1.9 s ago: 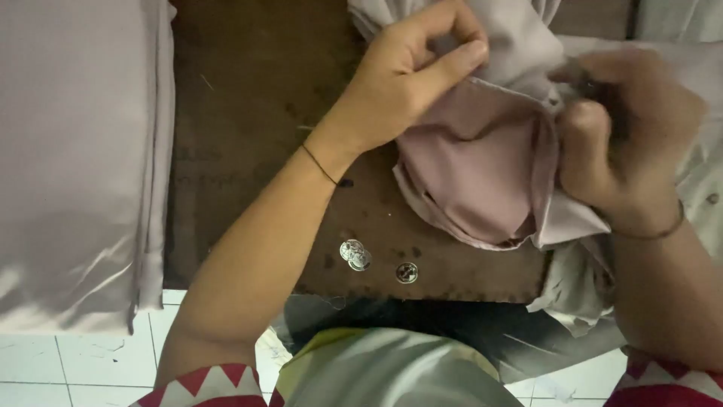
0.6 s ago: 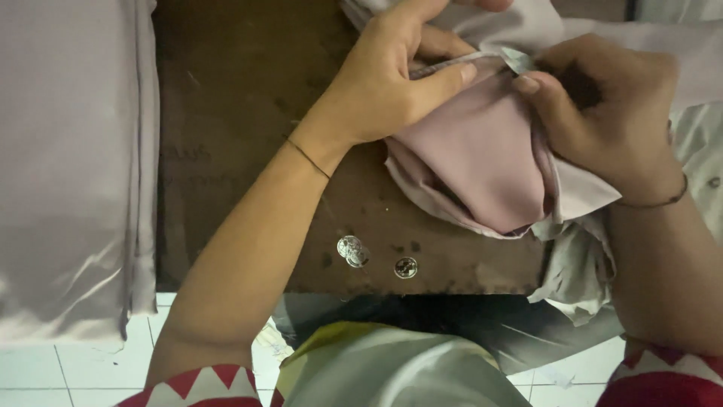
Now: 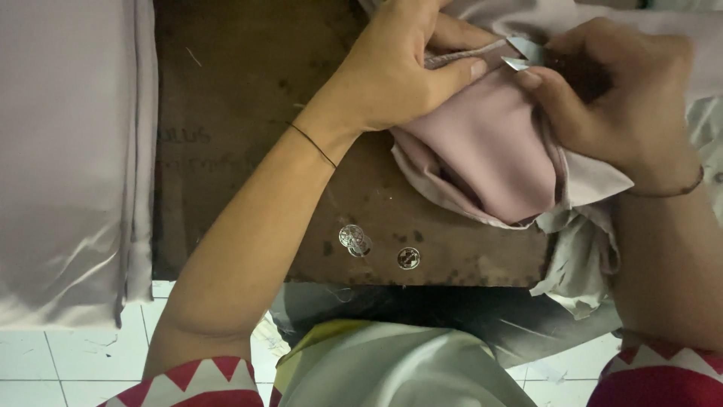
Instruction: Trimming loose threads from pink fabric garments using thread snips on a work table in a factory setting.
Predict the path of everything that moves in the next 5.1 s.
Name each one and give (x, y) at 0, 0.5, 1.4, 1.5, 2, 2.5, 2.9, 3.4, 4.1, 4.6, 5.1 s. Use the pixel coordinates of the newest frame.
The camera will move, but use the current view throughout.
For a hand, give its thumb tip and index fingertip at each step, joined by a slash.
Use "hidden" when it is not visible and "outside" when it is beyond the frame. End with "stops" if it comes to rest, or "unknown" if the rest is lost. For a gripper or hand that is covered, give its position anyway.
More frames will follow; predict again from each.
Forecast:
metal thread snips: (535, 57) (547, 69) (545, 78) (549, 73) (549, 76) (537, 67) (532, 63) (532, 65) (531, 65) (509, 72) (509, 74)
left hand: (488, 66)/(500, 50) (485, 82)/outside (475, 71)/(498, 69) (494, 68)/(489, 66) (489, 67)/(496, 64) (491, 73)/(510, 58) (495, 72)/(515, 65) (495, 74)/(515, 65) (487, 88)/(508, 56) (480, 96)/(506, 57) (470, 93)/(511, 66)
right hand: (520, 67)/(551, 69) (513, 77)/(566, 65) (506, 101)/(545, 44) (512, 95)/(549, 39) (520, 67)/(546, 33) (519, 62)/(540, 37) (531, 53)/(536, 44) (533, 53)/(538, 43) (541, 56)/(533, 46) (546, 61)/(517, 56) (532, 67)/(513, 59)

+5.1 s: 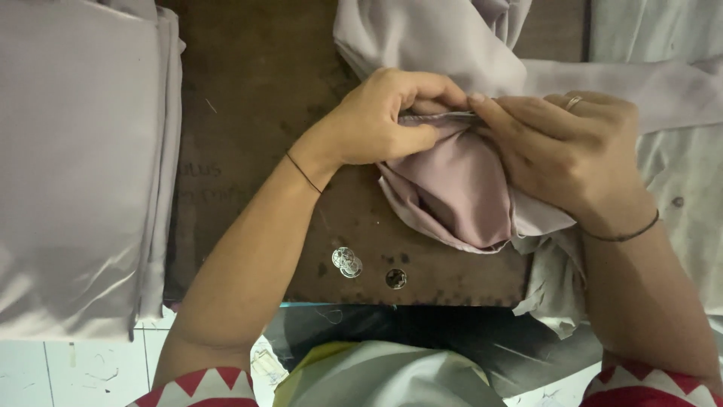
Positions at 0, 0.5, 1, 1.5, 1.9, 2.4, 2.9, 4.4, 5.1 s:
pink satin garment: (454, 138) (455, 137) (467, 132) (466, 126) (472, 128) (509, 113) (497, 92) (469, 114) (466, 116)
metal thread snips: (469, 118) (469, 116) (608, 30) (621, 12) (553, 105) outside (644, 58) (510, 97) (498, 93)
left hand: (439, 133)/(471, 111) (438, 121)/(469, 108) (441, 124)/(472, 108) (440, 124)/(470, 106) (449, 121)/(477, 99) (453, 93)/(449, 81) (446, 75)/(426, 75) (454, 87)/(430, 80) (453, 86)/(436, 76)
right hand: (487, 111)/(471, 106) (479, 122)/(482, 101) (627, 17)/(594, 13) (610, 24)/(580, 40) (512, 118)/(526, 130) (663, 37)/(674, 48) (586, 56)/(620, 63) (498, 92)/(511, 82) (507, 85)/(507, 89)

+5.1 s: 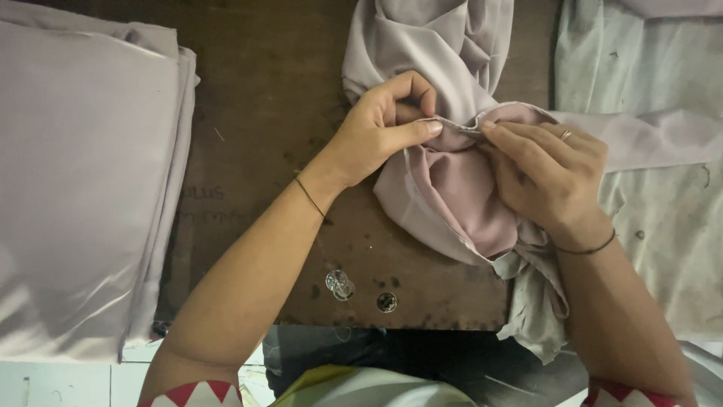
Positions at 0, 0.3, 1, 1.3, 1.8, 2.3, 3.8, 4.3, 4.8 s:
pink satin garment: (452, 153) (452, 153) (452, 152) (453, 154) (453, 155) (455, 155) (461, 143) (457, 141) (481, 140)
metal thread snips: (479, 135) (484, 137) (484, 133) (477, 133) (476, 135) (477, 135) (528, 128) (513, 133) (674, 86)
left hand: (440, 127)/(425, 118) (439, 127)/(431, 113) (442, 128)/(439, 118) (443, 131)/(443, 117) (445, 131)/(446, 118) (446, 135)/(452, 119) (444, 135)/(466, 98) (444, 135)/(463, 97) (442, 152)/(455, 142)
right hand: (486, 128)/(486, 131) (490, 135)/(494, 127) (510, 128)/(496, 128) (495, 126)/(490, 133) (491, 127)/(489, 133) (494, 129)/(488, 131) (513, 124)/(512, 86) (485, 142)/(484, 111) (630, 73)/(636, 96)

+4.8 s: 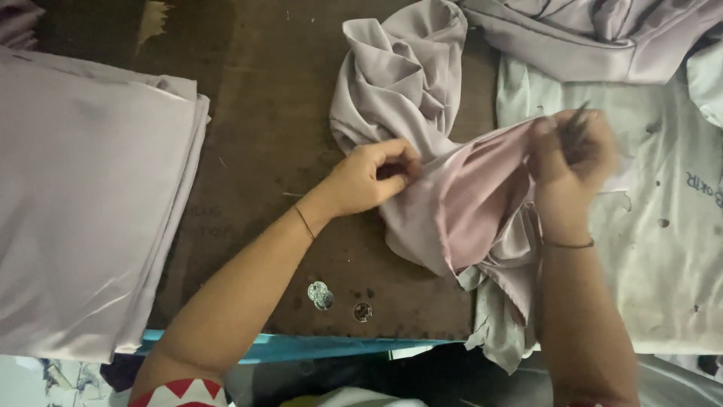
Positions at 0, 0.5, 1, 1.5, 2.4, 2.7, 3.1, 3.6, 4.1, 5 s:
pink satin garment: (438, 170) (455, 171) (459, 179) (438, 168) (435, 175) (426, 179) (415, 179) (406, 164) (409, 165) (408, 170)
metal thread snips: (574, 128) (575, 130) (585, 132) (580, 157) (552, 145) (568, 147) (463, 153) (440, 152) (441, 143) (437, 143)
left hand: (408, 180)/(418, 171) (466, 247)/(436, 199) (448, 232)/(440, 226) (372, 137)/(379, 118) (398, 147)/(390, 138) (411, 134)/(394, 92) (412, 142)/(403, 139) (400, 128)/(395, 124) (397, 131)/(396, 121) (395, 131)/(404, 117)
right hand: (543, 119)/(549, 135) (546, 120)/(549, 137) (555, 120)/(557, 136) (544, 148)/(553, 160) (516, 139)/(524, 151) (553, 129)/(566, 86) (468, 159)/(454, 126) (434, 164)/(444, 138) (442, 150)/(444, 131) (444, 148)/(441, 134)

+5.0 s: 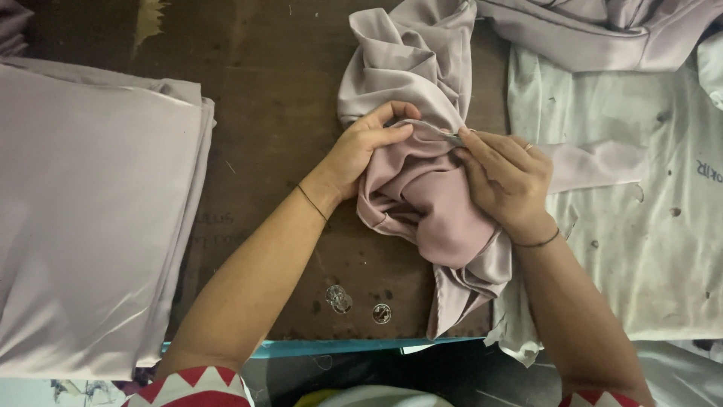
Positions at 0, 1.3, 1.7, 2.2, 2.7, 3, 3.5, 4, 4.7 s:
pink satin garment: (424, 170) (425, 167) (424, 169) (423, 169) (431, 169) (431, 169) (447, 175) (462, 171) (497, 175)
metal thread snips: (454, 141) (458, 141) (460, 142) (456, 143) (562, 130) (536, 145) (563, 138) (600, 118) (673, 117)
left hand: (410, 130)/(418, 114) (413, 131)/(424, 118) (413, 130)/(424, 117) (410, 131)/(423, 119) (400, 115)/(405, 122) (400, 113)/(406, 122) (414, 132)/(405, 124) (400, 133)/(394, 130) (403, 149)/(388, 147)
right hand: (462, 146)/(460, 133) (465, 146)/(459, 137) (463, 149)/(467, 132) (464, 149)/(463, 137) (545, 118)/(559, 103) (495, 144)/(525, 113) (525, 145)/(530, 147) (554, 118)/(565, 134) (660, 110)/(676, 101)

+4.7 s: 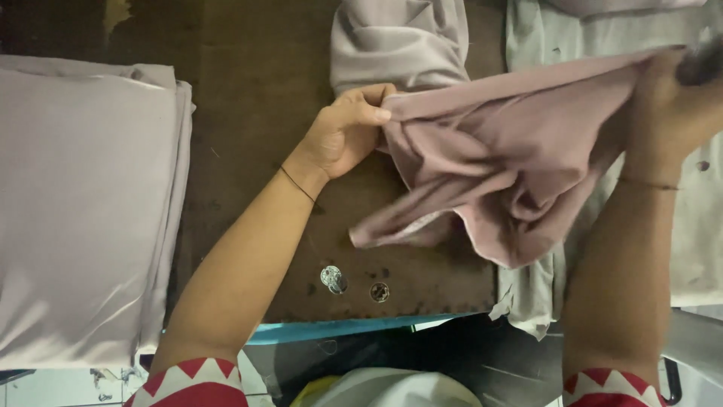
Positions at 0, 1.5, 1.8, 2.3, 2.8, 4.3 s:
pink satin garment: (497, 141) (484, 144) (479, 143) (466, 150) (492, 153) (483, 138)
metal thread snips: (700, 59) (559, 112) (576, 120) (522, 137) (693, 74) (635, 69)
left hand: (386, 118)/(371, 118) (370, 113)/(379, 86) (367, 110)/(382, 78) (381, 99)/(399, 80) (408, 141)/(427, 119) (400, 109)/(396, 108)
right hand: (685, 52)/(704, 40) (545, 112)/(527, 97) (554, 102)/(536, 78) (481, 117)/(485, 116) (661, 34)/(654, 72) (626, 39)/(614, 67)

